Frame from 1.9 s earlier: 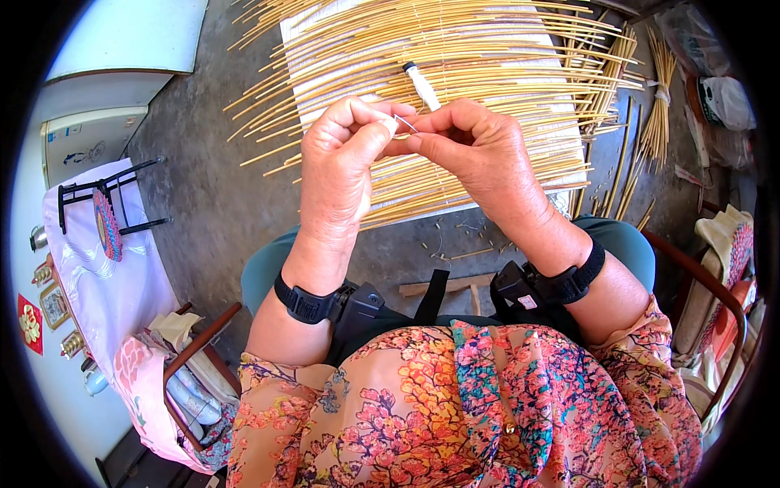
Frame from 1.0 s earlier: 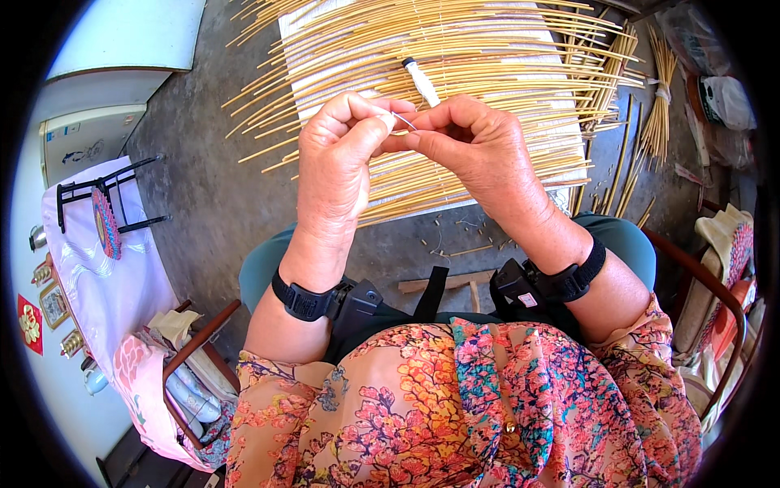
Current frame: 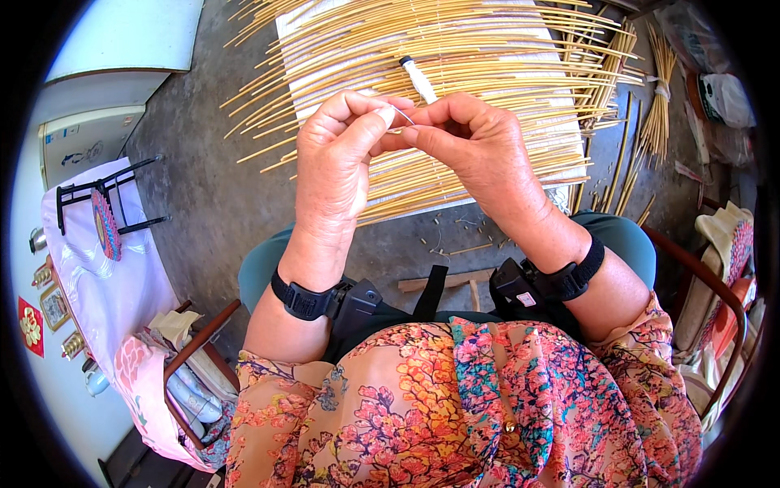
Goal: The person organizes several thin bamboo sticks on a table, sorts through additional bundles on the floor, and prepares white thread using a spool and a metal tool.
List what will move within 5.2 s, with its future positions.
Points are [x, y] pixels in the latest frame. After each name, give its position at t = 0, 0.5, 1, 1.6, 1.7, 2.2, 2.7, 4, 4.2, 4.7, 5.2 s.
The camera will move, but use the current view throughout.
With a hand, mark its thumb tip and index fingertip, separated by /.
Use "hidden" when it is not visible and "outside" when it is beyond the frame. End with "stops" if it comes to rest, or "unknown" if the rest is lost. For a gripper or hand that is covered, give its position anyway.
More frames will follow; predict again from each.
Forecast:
metal sewing needle: [403, 116] [408, 118] [434, 89] [468, 54] [466, 56] [458, 61] hidden [404, 103] [407, 108] stops
white thread strand: [392, 110] [398, 112] [373, 163] [361, 176] [353, 170] [360, 174] [379, 107] [391, 93] [395, 99] [402, 102] [402, 103]
left hand: [383, 108]/[393, 111] [390, 111]/[398, 111] [363, 292]/[384, 274] [310, 311]/[325, 309] [319, 299]/[329, 291] [316, 306]/[342, 313] [371, 131]/[380, 127] [377, 98]/[381, 102] [381, 102]/[386, 106] [390, 104]/[394, 108] [389, 107]/[396, 110]
right hand: [413, 130]/[417, 130] [418, 132]/[420, 131] [507, 44]/[498, 46] [474, 74]/[470, 75] [471, 72]/[467, 76] [463, 77]/[456, 80] [412, 134]/[399, 104] [414, 122]/[409, 115] [412, 126]/[412, 122] [417, 125]/[420, 122] [417, 126]/[418, 125]

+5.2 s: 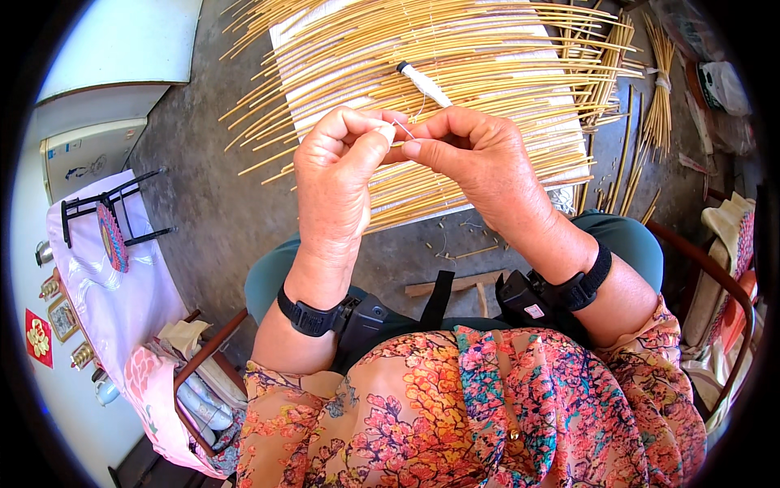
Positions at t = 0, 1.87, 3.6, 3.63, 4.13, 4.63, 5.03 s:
metal sewing needle: [403, 129] hidden [468, 61] [466, 63] [422, 116] [415, 129] [424, 113]
white thread strand: [395, 124] [395, 128] [355, 194] [358, 196] [378, 133] [416, 125] [419, 128]
left hand: [382, 129]/[389, 133] [386, 131]/[390, 134] [282, 361]/[334, 375] [285, 366]/[336, 379] [371, 155]/[370, 147] [412, 146]/[411, 140] [414, 145]/[415, 141]

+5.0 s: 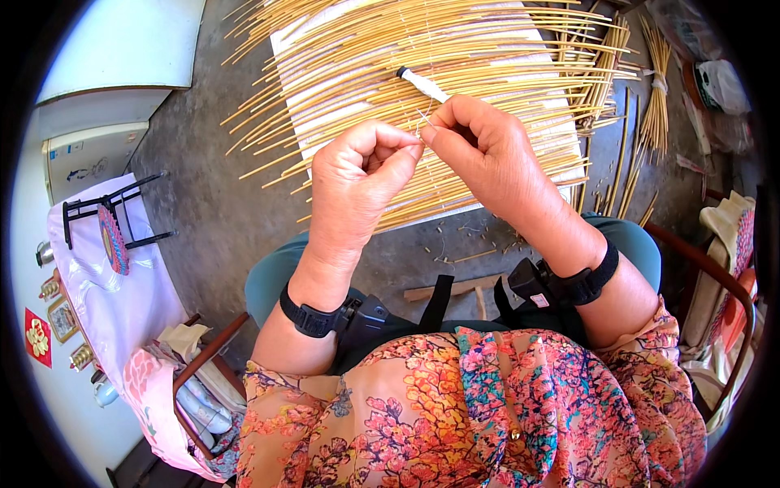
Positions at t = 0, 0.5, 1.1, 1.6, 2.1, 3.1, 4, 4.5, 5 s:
metal sewing needle: [424, 117] [400, 148] [415, 126] hidden hidden [408, 140] [409, 143] stops
white thread strand: [419, 132] [401, 125] [410, 124] [421, 133] [415, 131] [399, 139] [401, 141] stops
left hand: [415, 148]/[416, 144] [384, 126]/[391, 126] [400, 131]/[412, 132] [421, 143]/[424, 142] [411, 140]/[410, 136] [387, 141]/[392, 144] [392, 144]/[396, 147] [394, 146]/[398, 149] unknown
right hand: [432, 135]/[440, 136] [418, 146]/[416, 141] [427, 136]/[426, 121] [435, 128]/[440, 123] [432, 126]/[437, 127] [417, 157]/[416, 154] [417, 162]/[421, 158] stops

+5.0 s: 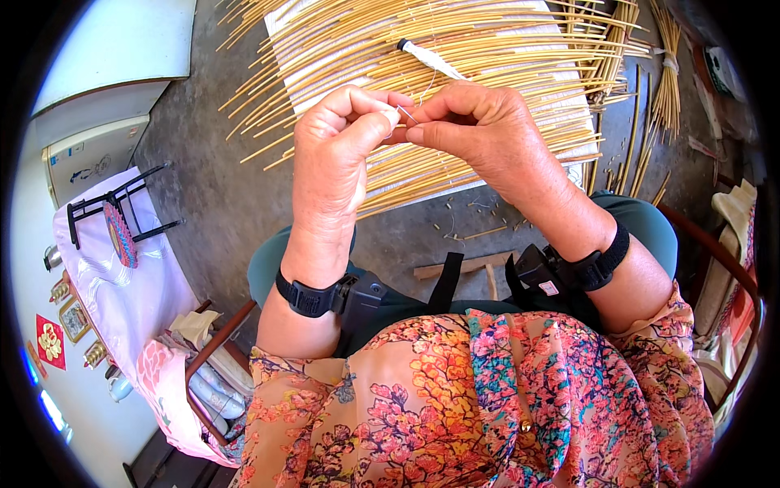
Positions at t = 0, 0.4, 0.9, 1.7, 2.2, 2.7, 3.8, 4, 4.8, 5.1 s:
white thread spool with black tip: [430, 59] [430, 59] [430, 59] [430, 59] [430, 59] [430, 59] [430, 59] [430, 59] [473, 35] [469, 22]
metal sewing needle: [406, 113] [405, 112] [404, 109] [397, 111] [328, 97] hidden hidden hidden hidden hidden
white thread strand: [398, 110] [400, 110] [400, 107] [391, 121] [383, 95] [362, 132] [377, 198] [386, 193] [578, 89] [589, 64]
right hand: [415, 133]/[418, 128] [413, 132]/[419, 125] [414, 131]/[419, 124] [423, 116]/[418, 110] [447, 87]/[451, 87] [476, 62]/[482, 64] [530, 121]/[535, 124] [551, 125]/[550, 125] [616, 102]/[609, 101] [620, 91]/[613, 92]

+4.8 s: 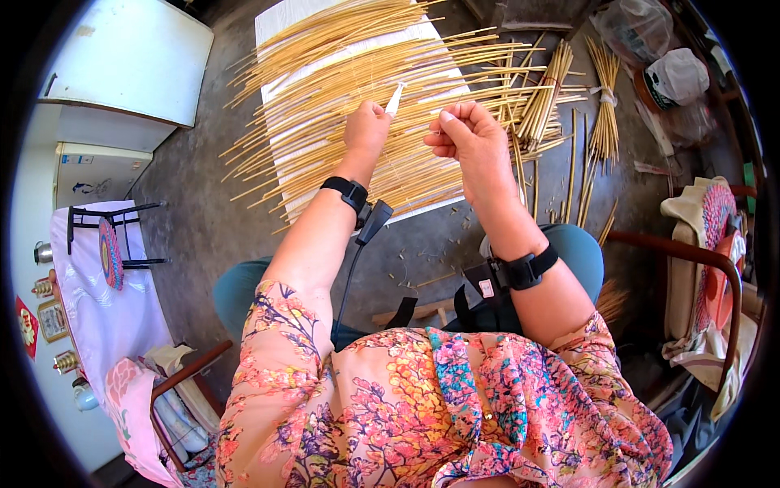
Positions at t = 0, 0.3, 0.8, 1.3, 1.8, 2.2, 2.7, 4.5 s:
white thread spool with black tip: [394, 101] [395, 90] [296, 202] [389, 308] [337, 233] [274, 256] stops
white thread strand: [417, 113] [424, 96] [384, 162] [603, 235] [497, 184] [338, 135] [339, 89] [397, 307]
left hand: [391, 112]/[381, 114] [399, 109]/[382, 112] [304, 188]/[315, 196] [391, 269]/[393, 260] [358, 197]/[352, 191] [322, 174]/[321, 172] [304, 168]/[305, 157] [353, 176]/[350, 173]
right hand: [446, 113]/[444, 114] [450, 105]/[447, 108] [541, 141]/[537, 138] [698, 250]/[698, 238] [626, 185]/[621, 176] [362, 61]/[366, 60] outside unknown

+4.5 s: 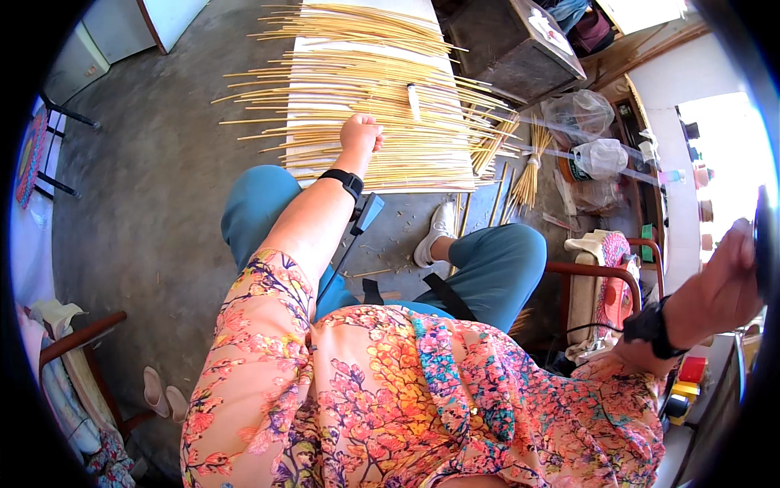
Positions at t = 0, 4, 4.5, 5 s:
white thread spool with black tip: [413, 101] [463, 108] [466, 99] [390, 120]
white thread strand: [573, 144] hidden hidden [545, 256]
left hand: [380, 124]/[376, 122] [453, 104]/[452, 109] [468, 110]/[453, 105] [387, 76]/[386, 98]

